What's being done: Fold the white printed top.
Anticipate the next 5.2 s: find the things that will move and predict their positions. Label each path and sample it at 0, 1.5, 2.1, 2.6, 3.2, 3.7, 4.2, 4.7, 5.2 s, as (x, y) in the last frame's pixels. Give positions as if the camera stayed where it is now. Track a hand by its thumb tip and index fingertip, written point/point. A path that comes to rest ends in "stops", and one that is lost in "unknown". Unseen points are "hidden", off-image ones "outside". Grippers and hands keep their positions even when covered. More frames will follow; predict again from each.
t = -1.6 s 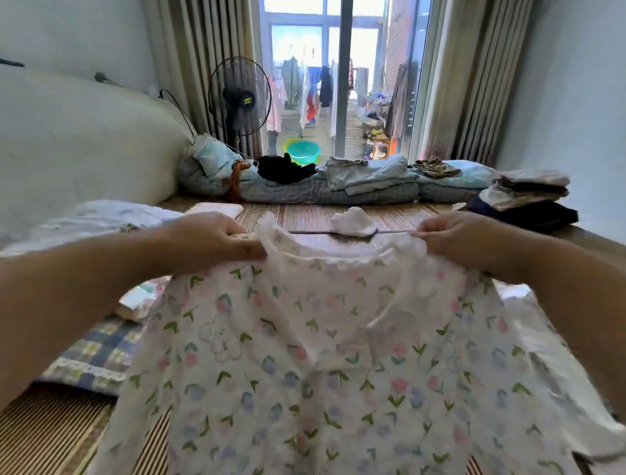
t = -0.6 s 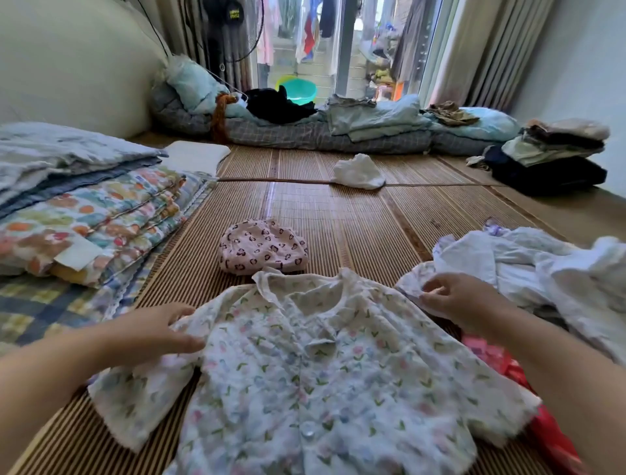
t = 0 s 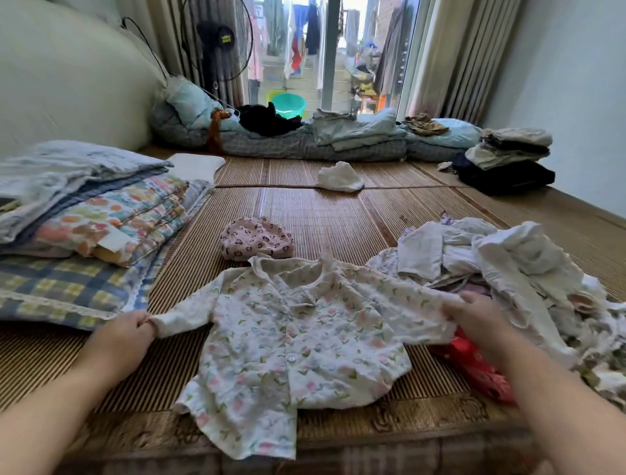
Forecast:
white floral printed top: (298, 343) (298, 343) (285, 332) (293, 357) (301, 377) (299, 361) (298, 345) (297, 357) (301, 378)
left hand: (153, 321)/(156, 331) (280, 291)/(277, 283) (334, 350)/(322, 371) (320, 316)/(322, 336) (335, 337)/(333, 356) (227, 397)/(198, 402) (198, 320)/(220, 328) (163, 400)/(172, 395) (219, 347)/(210, 346)
right hand: (440, 309)/(445, 315) (361, 300)/(369, 296) (366, 346)/(358, 354) (363, 336)/(372, 321) (415, 394)/(398, 358) (378, 409)/(410, 367) (400, 319)/(388, 320) (447, 366)/(428, 348) (371, 326)/(376, 308)

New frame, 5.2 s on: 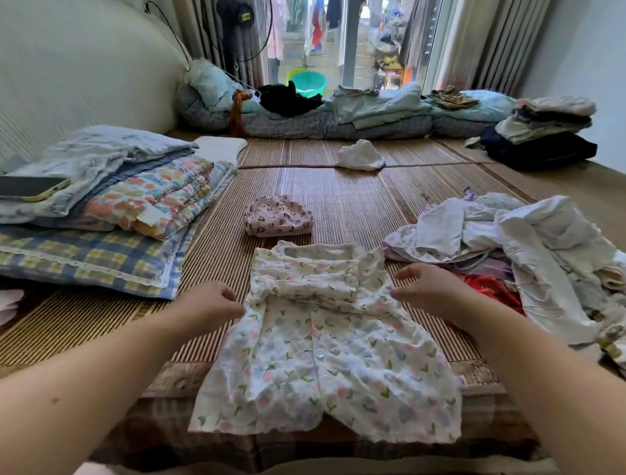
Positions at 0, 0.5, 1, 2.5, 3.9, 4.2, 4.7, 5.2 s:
white floral printed top: (321, 338) (317, 314) (321, 256) (335, 309) (350, 309) (347, 308) (315, 256) (278, 196)
left hand: (247, 308)/(239, 306) (275, 260)/(268, 258) (268, 197)/(267, 197) (308, 398)/(334, 330) (328, 301)/(311, 276) (315, 294)/(314, 248) (283, 261)/(282, 233) (252, 196)/(256, 177)
right hand: (388, 293)/(393, 277) (355, 269)/(371, 267) (357, 202)/(361, 204) (356, 405)/(334, 334) (359, 305)/(374, 302) (364, 297)/(374, 250) (344, 265)/(333, 227) (301, 194)/(293, 170)

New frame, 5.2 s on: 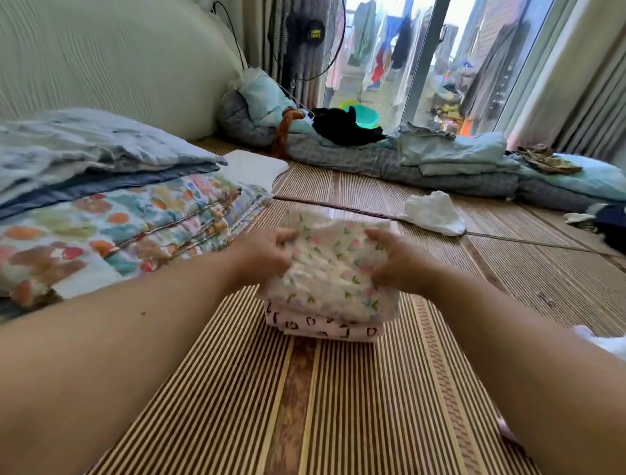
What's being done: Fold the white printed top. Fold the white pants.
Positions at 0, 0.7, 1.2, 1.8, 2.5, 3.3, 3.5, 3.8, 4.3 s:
white floral printed top: (331, 269) (324, 282) stops
white pants: (604, 343) (604, 343) (604, 343) (604, 379) (426, 444) outside outside (421, 466) (415, 284)
left hand: (289, 264)/(301, 230) (448, 408)/(465, 332) outside outside (144, 457)/(153, 465) outside outside outside unknown
right hand: (371, 274)/(361, 228) (466, 419)/(471, 338) outside outside outside outside outside outside unknown

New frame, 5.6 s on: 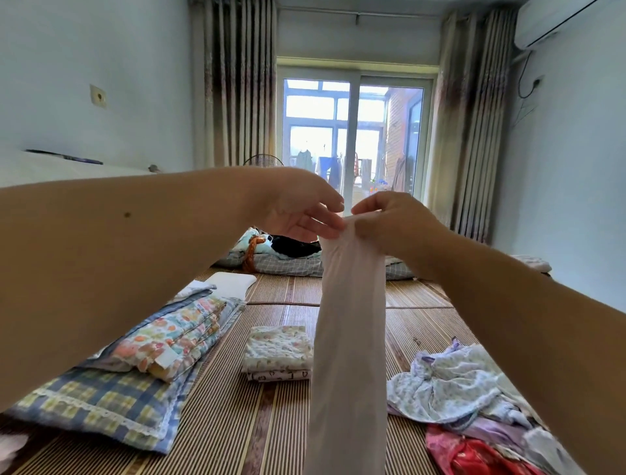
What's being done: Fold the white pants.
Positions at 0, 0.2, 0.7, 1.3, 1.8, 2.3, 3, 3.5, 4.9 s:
white pants: (350, 353) (353, 340) (338, 367) (359, 256) (340, 446) outside (335, 474) (339, 467) (337, 465)
left hand: (339, 210)/(343, 211) (345, 240)/(352, 212) (334, 279)/(341, 272) (350, 232)/(343, 229) outside (320, 455)/(314, 435) outside (315, 409)/(316, 420) (321, 460)/(330, 438)
right hand: (347, 218)/(346, 215) (371, 211)/(362, 196) (370, 260)/(367, 257) (376, 216)/(378, 211) outside (360, 434)/(370, 418) outside (366, 420)/(366, 414) (355, 453)/(338, 434)

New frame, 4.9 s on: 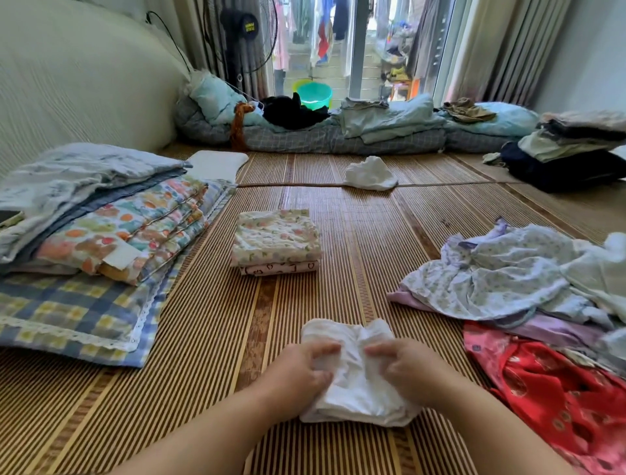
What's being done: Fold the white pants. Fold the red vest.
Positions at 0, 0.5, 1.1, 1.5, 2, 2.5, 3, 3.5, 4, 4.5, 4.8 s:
white pants: (354, 372) (275, 216) (280, 228) (274, 230) stops
red patterned vest: (553, 392) (553, 392) (553, 392) (553, 392) (552, 405) (492, 392) (415, 394) (405, 350) (421, 353) (388, 384) (371, 402)
left hand: (335, 373)/(346, 344) (258, 220)/(256, 188) (275, 239)/(260, 212) (441, 337)/(436, 281) (532, 376)/(536, 345) (456, 316)/(471, 330) (350, 353)/(342, 308) (394, 330)/(377, 333) (347, 295)/(348, 301) (333, 312)/(335, 322) (338, 364)/(333, 363)
right hand: (379, 362)/(356, 338) (299, 227)/(295, 188) (295, 238)/(305, 207) (432, 331)/(439, 282) (583, 377)/(580, 335) (541, 419)/(528, 387) (455, 333)/(448, 347) (402, 254)/(403, 272) (424, 256)/(410, 261) (413, 302)/(406, 285) (349, 310)/(369, 301)

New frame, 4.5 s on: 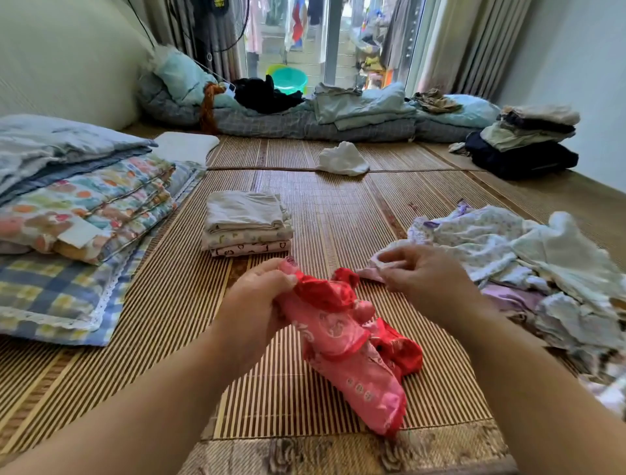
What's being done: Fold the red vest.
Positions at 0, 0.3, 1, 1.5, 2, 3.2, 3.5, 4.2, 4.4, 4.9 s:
red patterned vest: (352, 343) (337, 363) (333, 299) (336, 316) (335, 327) (338, 219) (398, 223) hidden hidden (437, 204)
left hand: (300, 278)/(302, 287) (304, 324)/(299, 322) (262, 269)/(255, 266) (269, 288)/(264, 262) (266, 249)/(280, 245) (218, 38)/(210, 38) outside (370, 15)/(361, 25) (413, 9)/(417, 43) (337, 105)/(336, 94)
right hand: (378, 271)/(372, 256) (318, 282)/(339, 276) (390, 249)/(409, 234) (405, 268)/(393, 257) (411, 292)/(387, 280) outside outside (343, 82)/(333, 45) (341, 67)/(353, 50) (445, 5)/outside

